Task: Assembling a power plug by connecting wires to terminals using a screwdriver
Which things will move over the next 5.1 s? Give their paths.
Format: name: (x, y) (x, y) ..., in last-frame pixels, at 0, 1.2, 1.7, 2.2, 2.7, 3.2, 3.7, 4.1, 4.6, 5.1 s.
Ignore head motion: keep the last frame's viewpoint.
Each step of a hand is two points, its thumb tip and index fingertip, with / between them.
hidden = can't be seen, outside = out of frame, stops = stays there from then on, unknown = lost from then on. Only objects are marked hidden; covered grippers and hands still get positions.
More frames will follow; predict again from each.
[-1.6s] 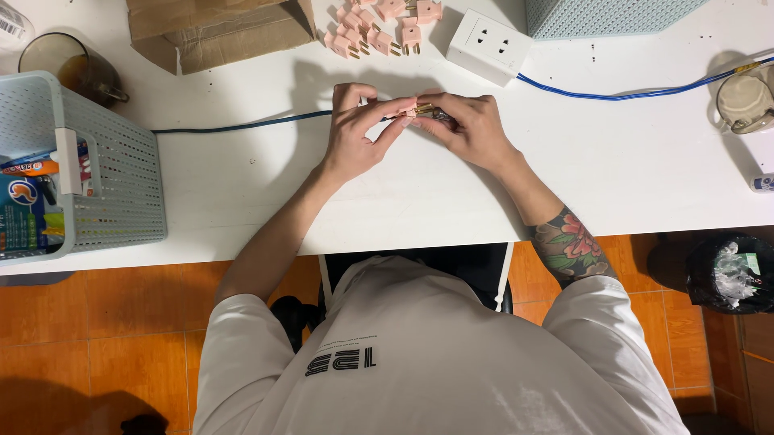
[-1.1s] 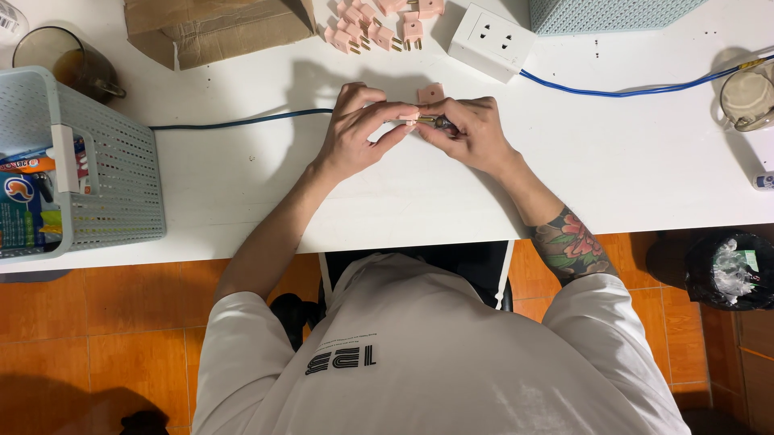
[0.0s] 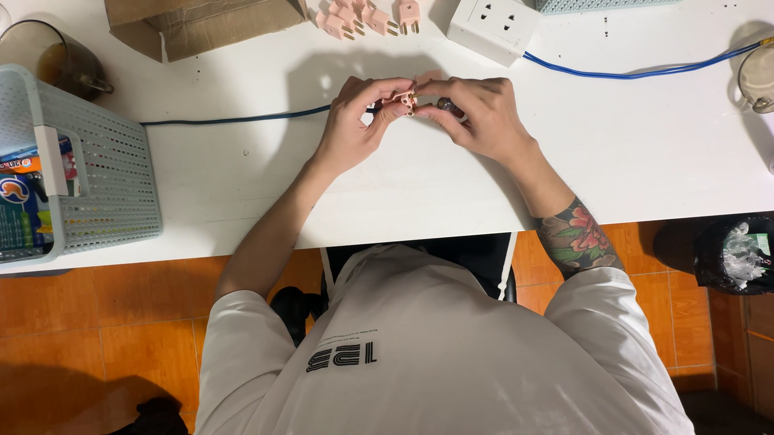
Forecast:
pink plug body with brass pins: (405, 101) (408, 115) (411, 119) stops
clear-handled screwdriver: (450, 106) (436, 108) (447, 98) (462, 72) (433, 76) (423, 86) (418, 94) (417, 94) (422, 93) (423, 90)
left hand: (402, 105)/(407, 86) (405, 128)/(405, 111) (405, 125)/(403, 115) (406, 130)/(410, 115) (406, 130)/(407, 116) stops
right hand: (418, 111)/(424, 93) (418, 124)/(420, 103) (426, 117)/(427, 98) (452, 85)/(447, 70) (436, 77)/(436, 48) (423, 90)/(419, 61) (421, 90)/(413, 71) (419, 94)/(410, 71) (427, 88)/(414, 67) (427, 85)/(418, 63)

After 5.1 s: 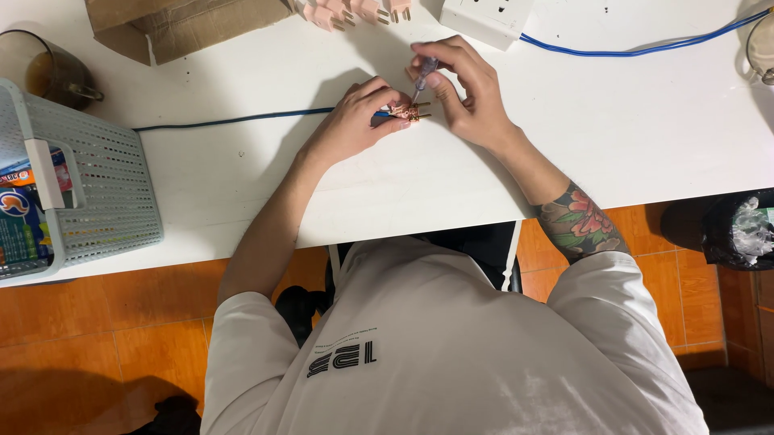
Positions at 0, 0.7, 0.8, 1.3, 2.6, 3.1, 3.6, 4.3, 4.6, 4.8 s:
clear-handled screwdriver: (422, 80) (450, 51) (452, 44) (443, 92) stops
right hand: (426, 75)/(415, 52) (451, 61)/(443, 24) (455, 54)/(443, 18) (425, 107)/(427, 99) stops

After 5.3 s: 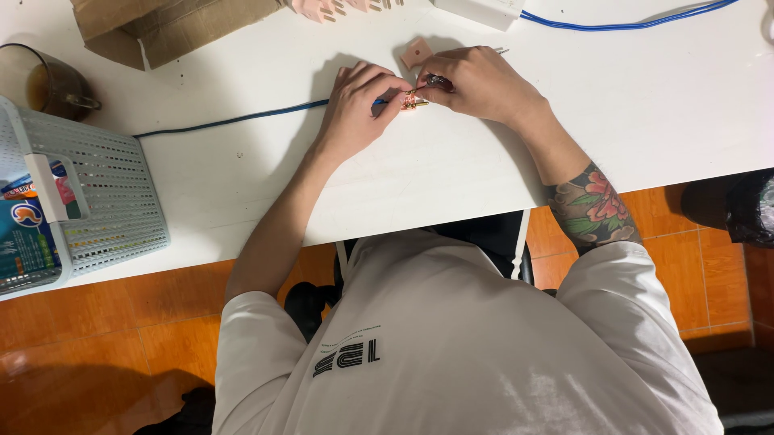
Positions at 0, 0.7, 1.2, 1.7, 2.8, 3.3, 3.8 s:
clear-handled screwdriver: (440, 82) (442, 81) (439, 83) (439, 84) (435, 40) (416, 61) (415, 62)
left hand: (403, 95)/(406, 92) (405, 92)/(405, 92) (392, 106)/(404, 85) (404, 115)/(409, 93) stops
right hand: (419, 94)/(425, 85) (422, 93)/(425, 84) (423, 94)/(422, 86) (421, 95)/(423, 88) (425, 51)/(423, 18) (422, 57)/(411, 29) (422, 60)/(411, 34)

